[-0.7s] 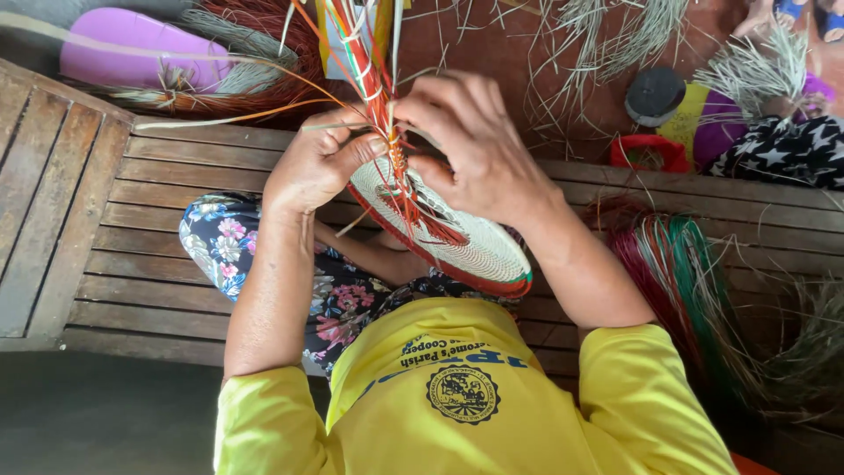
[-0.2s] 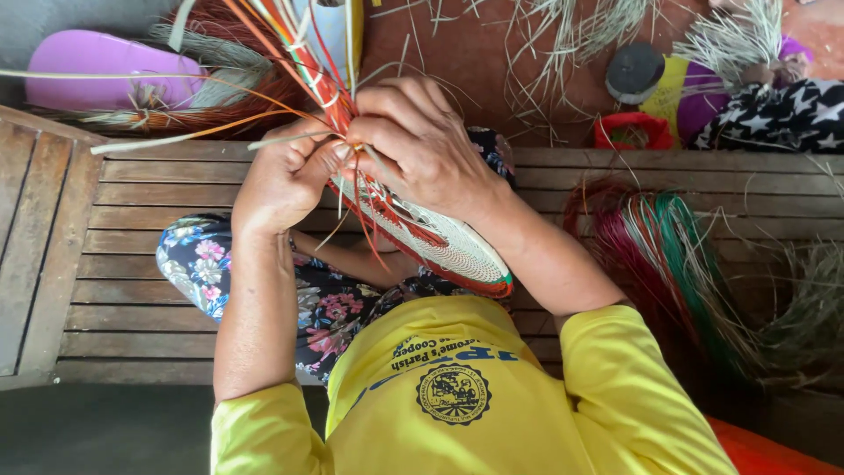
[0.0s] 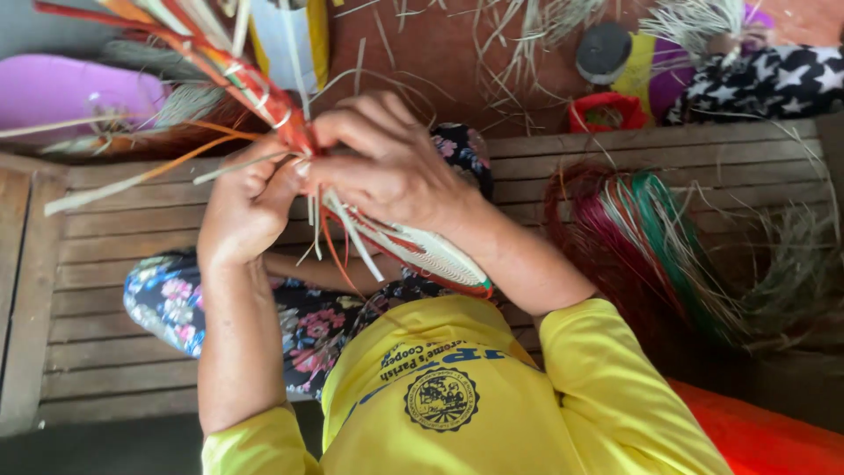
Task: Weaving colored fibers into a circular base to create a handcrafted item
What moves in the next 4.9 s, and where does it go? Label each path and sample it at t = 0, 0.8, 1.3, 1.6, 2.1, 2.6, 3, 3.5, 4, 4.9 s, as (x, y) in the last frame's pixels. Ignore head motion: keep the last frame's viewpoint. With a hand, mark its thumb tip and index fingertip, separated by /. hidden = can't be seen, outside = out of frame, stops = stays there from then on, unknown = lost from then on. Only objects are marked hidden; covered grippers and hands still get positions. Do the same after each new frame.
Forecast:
round woven fan with red and cream fiber handle: (369, 224) (375, 220) (360, 238) (357, 235) (326, 224) (341, 239) (329, 242) (322, 252) (321, 252) (326, 245)
left hand: (307, 161)/(319, 152) (316, 171)/(325, 164) (302, 178)/(312, 162) (308, 181)/(314, 160) (271, 141)/(285, 148) (306, 182)/(320, 157) (291, 171)/(303, 155) (303, 167)/(308, 161) (304, 166)/(309, 164) (296, 177)/(290, 193)
right hand: (309, 176)/(302, 172) (312, 150)/(316, 155) (347, 222)/(315, 228) (323, 206)/(322, 196) (354, 204)/(294, 222) (324, 141)/(340, 140) (322, 192)/(321, 147) (295, 196)/(273, 165) (322, 201)/(300, 208) (284, 156)/(280, 160)

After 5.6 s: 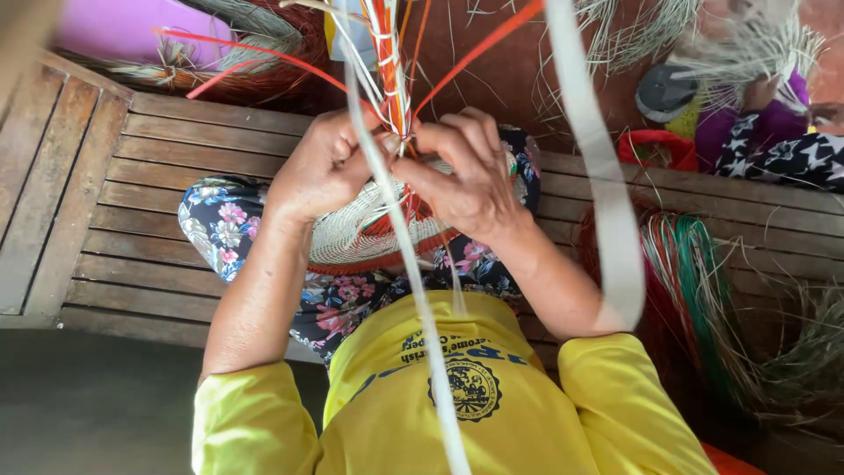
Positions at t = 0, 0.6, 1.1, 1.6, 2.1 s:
round woven fan with red and cream fiber handle: (400, 205) (410, 188) (409, 206) (404, 206) (411, 219)
left hand: (399, 144)/(402, 152) (400, 113)/(409, 108) (369, 129)/(389, 119) (367, 137)/(382, 128) (375, 145)/(393, 130)
right hand: (390, 171)/(395, 158) (388, 130)/(412, 101) (411, 134)/(416, 132) (389, 132)/(409, 97) (387, 183)/(364, 168)

